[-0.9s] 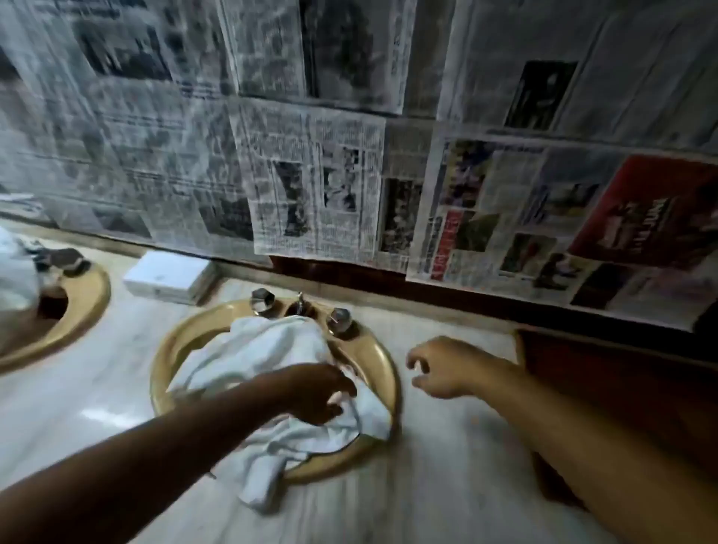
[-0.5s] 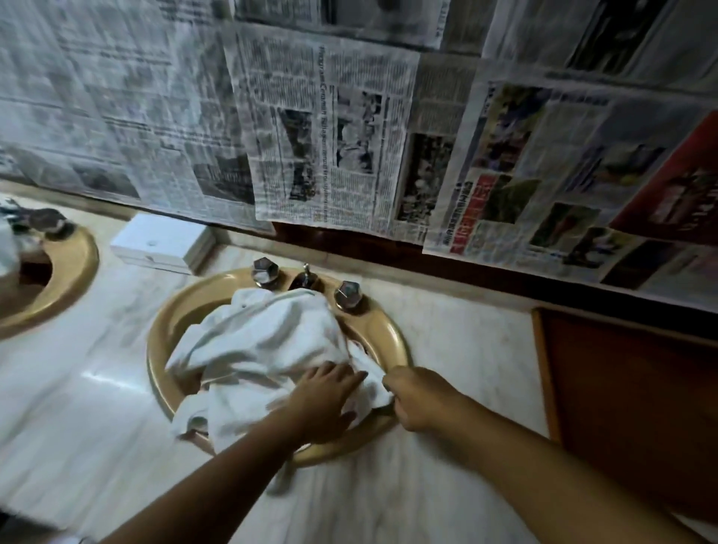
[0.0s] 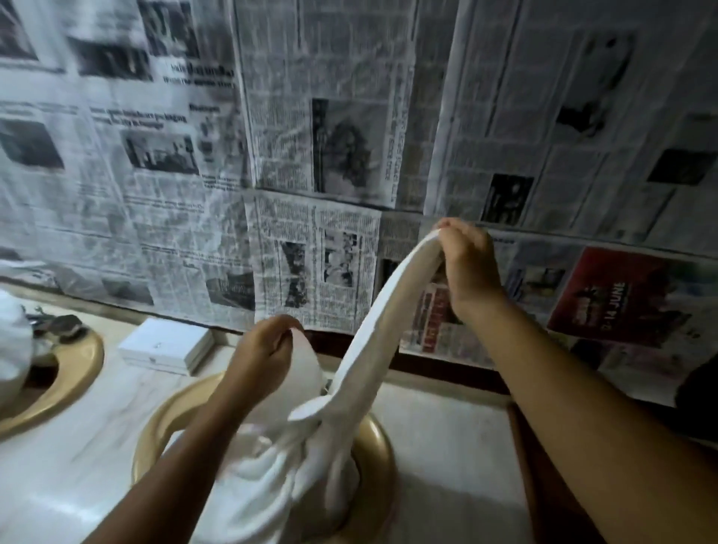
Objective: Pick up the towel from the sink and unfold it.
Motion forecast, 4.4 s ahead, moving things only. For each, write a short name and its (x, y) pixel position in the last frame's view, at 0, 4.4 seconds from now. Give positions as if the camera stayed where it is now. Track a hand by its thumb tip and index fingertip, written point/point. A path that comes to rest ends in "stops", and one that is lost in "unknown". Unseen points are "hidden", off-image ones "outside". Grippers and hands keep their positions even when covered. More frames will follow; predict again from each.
white hand towel: (331, 409) (520, 288)
left hand: (286, 336)/(302, 330) outside
right hand: (437, 232)/(431, 249) outside

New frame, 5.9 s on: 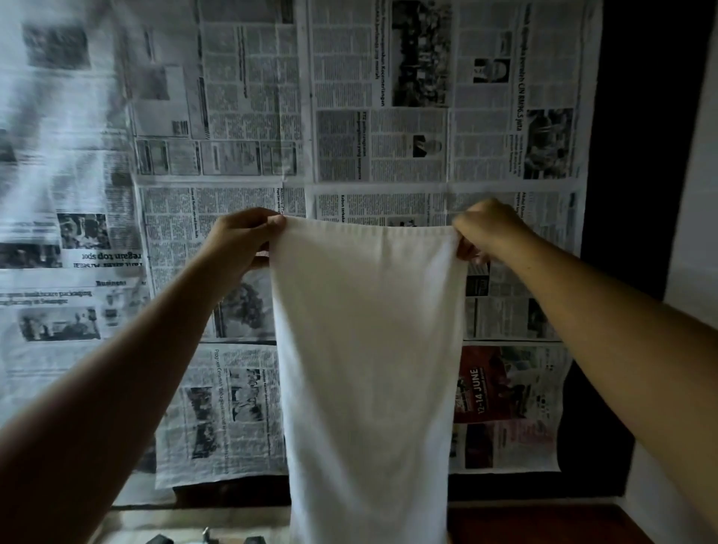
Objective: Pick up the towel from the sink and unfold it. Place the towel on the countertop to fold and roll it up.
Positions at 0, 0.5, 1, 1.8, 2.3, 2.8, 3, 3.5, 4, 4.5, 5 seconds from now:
white hand towel: (368, 398) (360, 380) (365, 385) (377, 397) (386, 416) (393, 466) (396, 431) (407, 484) outside outside outside
left hand: (283, 220)/(289, 225) (339, 206)/(342, 212) (344, 227)/(350, 231) (321, 223)/(317, 223) (331, 241)/(329, 225) (340, 296)/(346, 299) (340, 257)/(350, 252) (353, 424)/(366, 405) outside outside outside
right hand: (459, 225)/(459, 242) (396, 213)/(381, 208) (379, 242)/(375, 247) (405, 215)/(409, 215) (426, 226)/(419, 205) (417, 294)/(414, 284) (418, 259)/(417, 250) (452, 444)/(454, 425) outside outside outside

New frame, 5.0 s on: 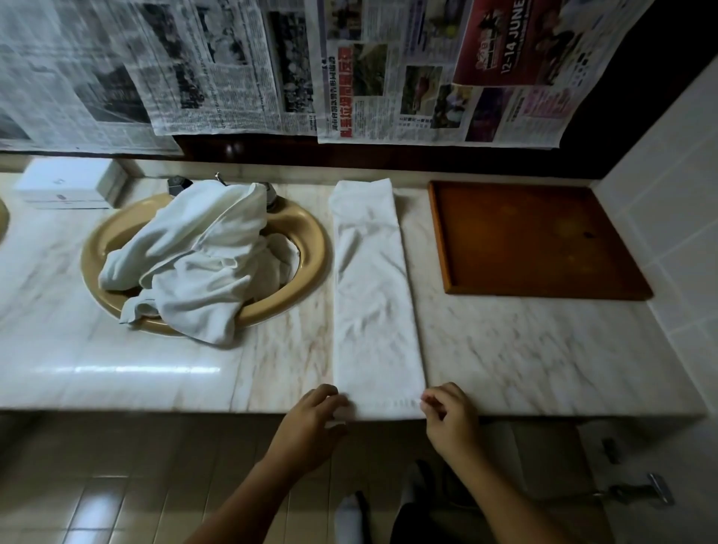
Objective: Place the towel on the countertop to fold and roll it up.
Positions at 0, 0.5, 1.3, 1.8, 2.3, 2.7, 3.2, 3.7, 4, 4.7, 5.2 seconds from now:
left hand: (350, 424)/(350, 404) (341, 416)/(348, 400) (345, 386)/(339, 382) (342, 420)/(343, 387) (343, 393)/(344, 379) (341, 391)/(343, 379) (344, 379)/(341, 376) (344, 374)/(333, 379) (348, 373)/(350, 370) (340, 384)/(343, 368) (343, 364)/(333, 379)
right hand: (424, 406)/(423, 402) (426, 410)/(423, 402) (423, 388)/(435, 390) (424, 409)/(418, 384) (432, 384)/(425, 392) (419, 406)/(419, 392) (422, 375)/(422, 376) (415, 374)/(430, 392) (416, 378)/(414, 374) (417, 382)/(415, 370) (419, 364)/(421, 371)

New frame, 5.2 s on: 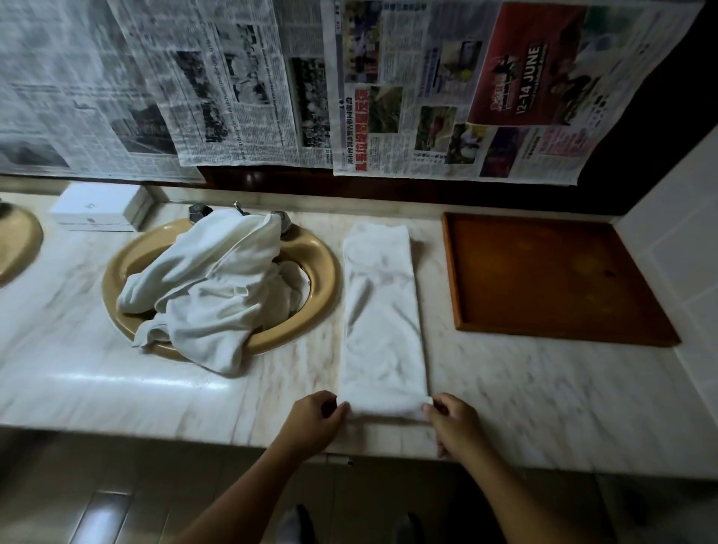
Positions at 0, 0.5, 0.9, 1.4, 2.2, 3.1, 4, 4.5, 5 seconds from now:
left hand: (346, 402)/(336, 416) (351, 396)/(343, 392) (355, 428)/(353, 401) (350, 405)/(353, 392) (344, 395)/(352, 389) (348, 397)/(351, 378) (347, 374)/(346, 369) (355, 404)/(350, 376) (354, 391)/(353, 371)
right hand: (426, 405)/(428, 413) (423, 397)/(434, 393) (429, 411)/(425, 399) (431, 406)/(425, 394) (432, 393)/(420, 387) (421, 392)/(421, 383) (414, 392)/(418, 374) (422, 391)/(418, 372) (421, 387)/(423, 370)

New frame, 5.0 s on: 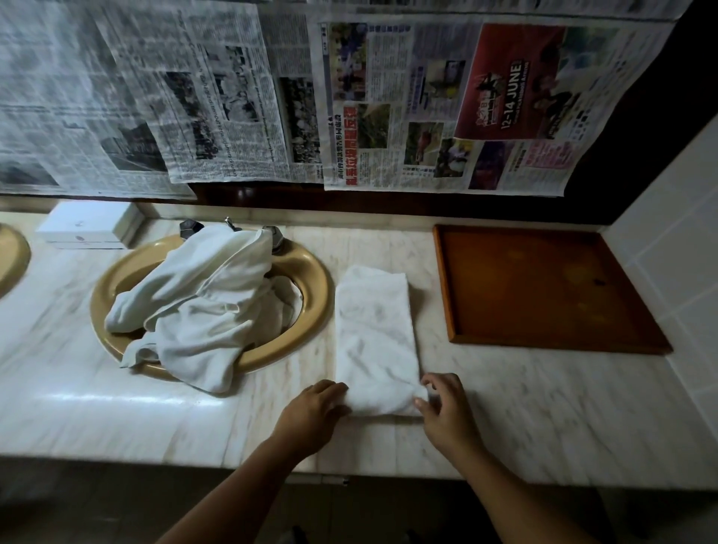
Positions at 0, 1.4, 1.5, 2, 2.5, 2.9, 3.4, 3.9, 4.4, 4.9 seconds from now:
white hand towel: (376, 344) (375, 346) (375, 346) (373, 350) (375, 349) (377, 352) (378, 357) (382, 354) (383, 351) (384, 362)
left hand: (348, 408)/(346, 387) (343, 400)/(347, 377) (343, 397)/(345, 377) (345, 378)/(345, 375) (352, 391)/(353, 374) (347, 410)/(350, 373) (355, 389)/(354, 372) (356, 376)/(362, 365) stops
right hand: (416, 402)/(418, 385) (417, 392)/(410, 373) (417, 389)/(413, 369) (411, 385)/(409, 374) (411, 396)/(407, 371) (408, 378)/(409, 368) (415, 373)/(413, 367) (400, 322)/(409, 299) (401, 316)/(409, 282) (369, 308)/(368, 304)

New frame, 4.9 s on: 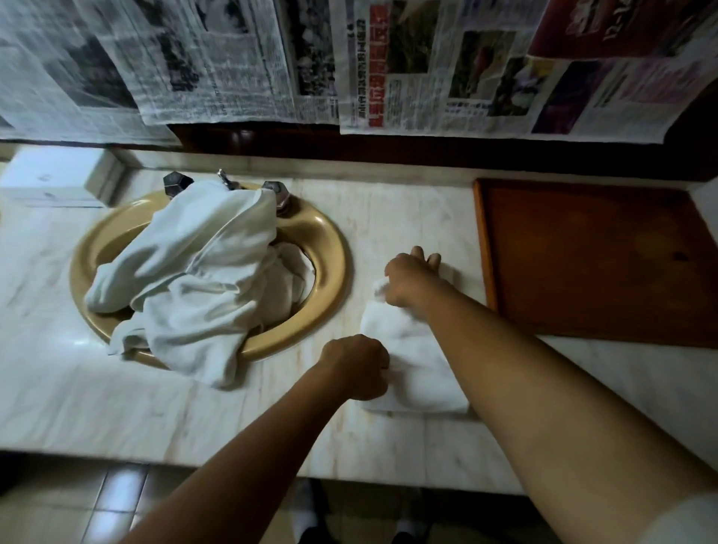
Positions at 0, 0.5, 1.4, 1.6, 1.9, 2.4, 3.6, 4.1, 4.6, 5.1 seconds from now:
white hand towel: (413, 356) (414, 358) (419, 361) (419, 367) (419, 368) (422, 370) (414, 357) (413, 349) stops
left hand: (376, 376)/(385, 365) (376, 381)/(388, 366) (379, 383)/(389, 366) (379, 381)/(390, 365) (378, 381)/(389, 367) (378, 384)/(390, 368) (379, 384)/(388, 372) (378, 385)/(388, 376) (378, 382)/(386, 370) (373, 395)/(376, 387)
right hand: (394, 289)/(392, 282) (413, 346)/(417, 336) (410, 291)/(414, 296) (408, 313)/(411, 314) (406, 307)/(406, 315) (421, 315)/(409, 318) (437, 316)/(428, 327) (422, 259)/(395, 245) (401, 302)/(383, 276) (457, 408)/(451, 393)

